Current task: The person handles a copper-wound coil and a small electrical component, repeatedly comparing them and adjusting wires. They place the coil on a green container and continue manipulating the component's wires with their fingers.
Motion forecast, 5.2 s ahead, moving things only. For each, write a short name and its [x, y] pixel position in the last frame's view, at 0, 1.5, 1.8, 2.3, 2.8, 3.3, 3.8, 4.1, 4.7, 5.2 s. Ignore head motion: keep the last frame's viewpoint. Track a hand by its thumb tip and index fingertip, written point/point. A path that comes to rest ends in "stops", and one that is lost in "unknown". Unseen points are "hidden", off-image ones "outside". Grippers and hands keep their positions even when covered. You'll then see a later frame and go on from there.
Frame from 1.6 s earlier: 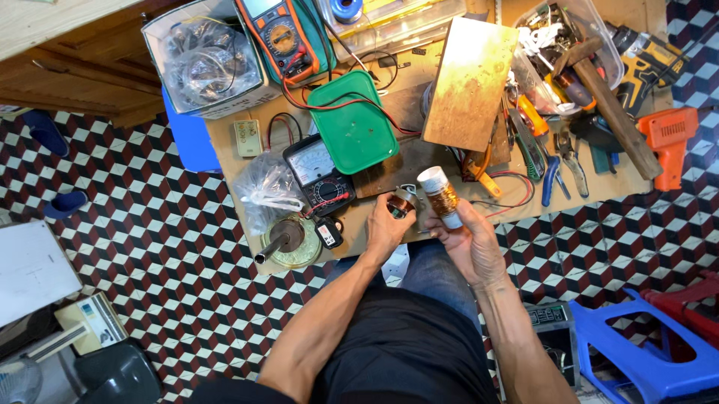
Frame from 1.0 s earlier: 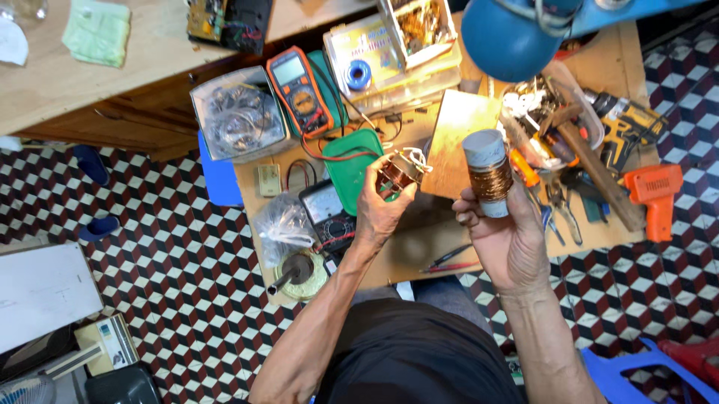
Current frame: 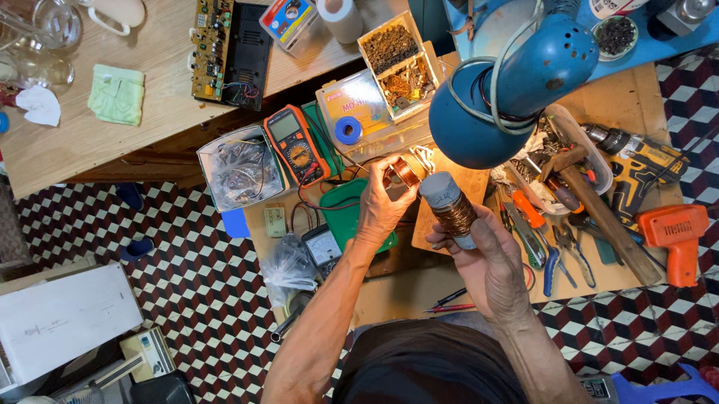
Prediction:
small copper-wound transformer with white leads: [407, 171] [374, 212] [372, 208] [383, 205] [395, 197] [408, 193] [431, 186] [433, 186] [394, 210] [374, 239]
white spool of copper wire: [452, 210] [454, 204] [470, 200] [480, 205] [495, 191] [508, 184] [532, 181] [531, 180] [495, 185] [458, 204]
left hand: [418, 186]/[394, 159] [374, 204]/[368, 194] [373, 203]/[375, 194] [378, 194]/[385, 189] [391, 180]/[393, 185] [401, 170]/[411, 172] [424, 166]/[434, 168] [426, 162]/[439, 165] [386, 197]/[389, 199] [369, 228]/[368, 225]
right hand: [481, 225]/[457, 207] [481, 223]/[450, 210] [486, 223]/[462, 204] [498, 225]/[474, 206] [515, 205]/[487, 195] [529, 199]/[500, 188] [557, 195]/[521, 180] [557, 194]/[519, 180] [522, 195]/[482, 191] [485, 215]/[451, 215]

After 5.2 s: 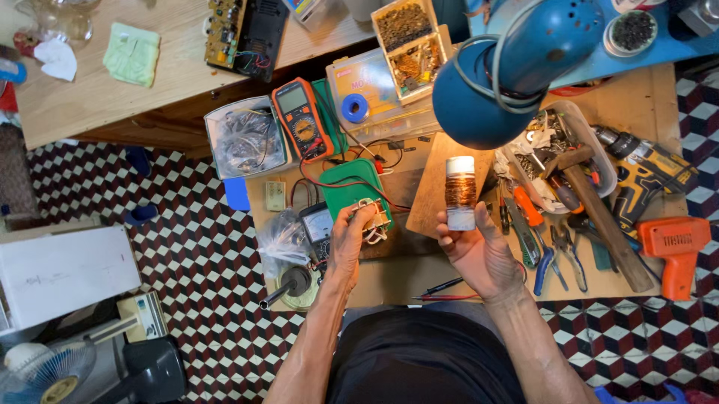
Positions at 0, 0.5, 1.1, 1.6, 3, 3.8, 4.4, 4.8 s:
small copper-wound transformer with white leads: [372, 220] [304, 261] [332, 273] [343, 266] [351, 214] stops
white spool of copper wire: [461, 193] [368, 214] [409, 247] [401, 229] [377, 236] hidden hidden hidden
left hand: [367, 208]/[368, 206] [293, 249]/[301, 245] [330, 266]/[327, 253] [339, 259]/[342, 247] [351, 207]/[351, 199] stops
right hand: [486, 206]/[452, 204] [381, 219]/[366, 217] [416, 255]/[404, 249] [411, 234]/[407, 228] [368, 210]/[371, 203] [367, 201]/[368, 202] stops

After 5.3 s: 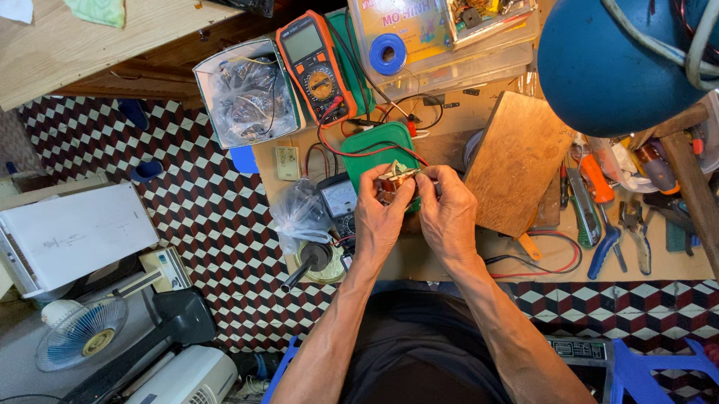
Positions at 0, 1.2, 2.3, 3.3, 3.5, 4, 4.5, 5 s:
small copper-wound transformer with white leads: [395, 184] [401, 189] [404, 191] [401, 191] [398, 190] [389, 190] [385, 192] [381, 195]
left hand: [410, 184]/[390, 167] [407, 186]/[394, 169] [400, 188]/[397, 172] [388, 187]/[397, 174] [385, 186]/[393, 171] [397, 191]/[389, 169] [386, 188]/[385, 170] [361, 182]/[383, 172]
right hand: [421, 175]/[424, 176] [425, 174]/[427, 177] [427, 173]/[427, 177] [435, 167]/[431, 174] [435, 169]/[430, 175] [412, 180]/[415, 180] [419, 174]/[416, 178] [424, 172]/[424, 179]

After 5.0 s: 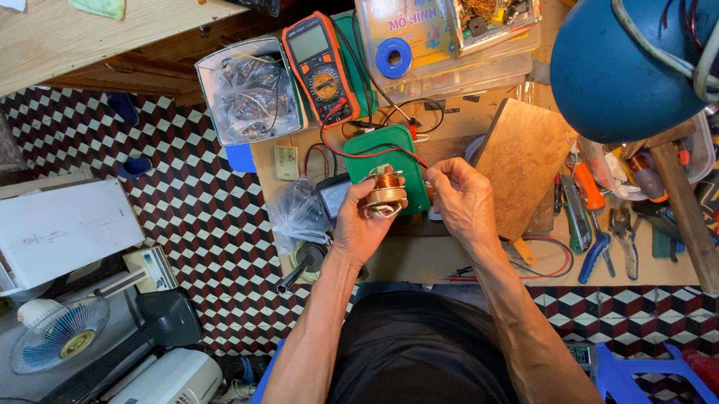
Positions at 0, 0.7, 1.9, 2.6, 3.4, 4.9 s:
small copper-wound transformer with white leads: [385, 193] [377, 195] [383, 188] [383, 188] [388, 185] [417, 183]
left hand: [367, 179]/[388, 171] [362, 188]/[382, 177] [394, 193]/[385, 168] [387, 184]/[386, 169] [384, 183]/[379, 160] [405, 161]/[417, 162]
right hand: [429, 172]/[428, 178] [426, 174]/[427, 178] [407, 183]/[409, 180] [415, 180]/[419, 173] [418, 174]/[412, 179] [446, 156]/[448, 154]

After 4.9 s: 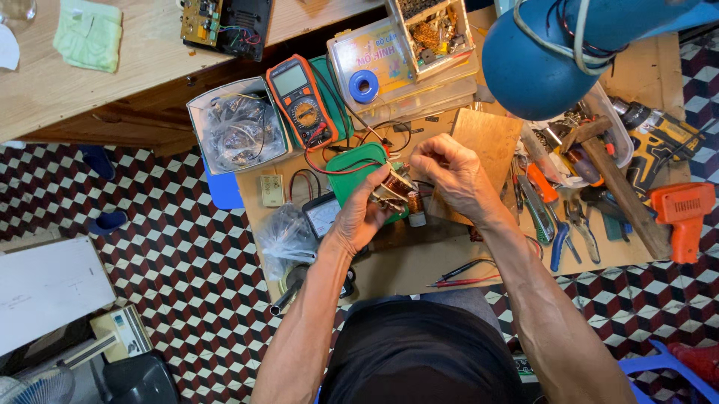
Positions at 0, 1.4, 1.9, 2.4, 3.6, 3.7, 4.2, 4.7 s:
small copper-wound transformer with white leads: [393, 189] [418, 160] [401, 153] [413, 155] [420, 147] stops
left hand: [381, 169]/[392, 170] [411, 144]/[416, 145] [384, 129]/[399, 138] [400, 135]/[410, 143] [433, 138]/[420, 139] [433, 136]/[420, 139] [403, 123]/[413, 138] [406, 124]/[417, 138]
right hand: [415, 162]/[417, 161] [441, 155]/[438, 159] [437, 163]/[431, 168] [443, 163]/[437, 164] [445, 153]/[444, 160] [444, 155]/[444, 162] [439, 169]/[440, 178] [442, 169]/[438, 167]

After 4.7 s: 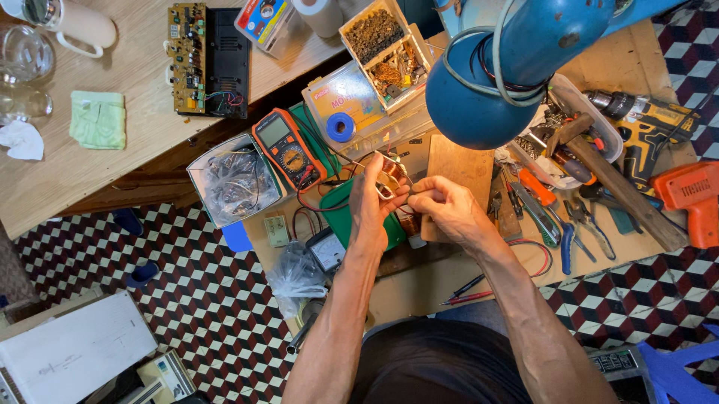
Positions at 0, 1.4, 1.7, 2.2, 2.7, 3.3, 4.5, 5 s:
small copper-wound transformer with white leads: [390, 177] [384, 170] [374, 172] [377, 175] [369, 180] [341, 232] [276, 304] [308, 304]
white spool of copper wire: [412, 228] [412, 228] [412, 228] [412, 228] [412, 228] [416, 219] [510, 312] [542, 226]
left hand: [373, 160]/[390, 168] [396, 172]/[381, 162] [379, 164]/[381, 164] [369, 167]/[375, 168] [366, 171]/[364, 170] [328, 230]/[337, 231] [255, 317]/[273, 286] [291, 304]/[292, 282]
right hand: [417, 196]/[414, 194] [414, 181]/[413, 190] [411, 193]/[408, 203] [411, 183]/[405, 188] [423, 188]/[417, 183] [411, 234]/[431, 228] [502, 318]/[531, 302] [532, 231]/[553, 205]

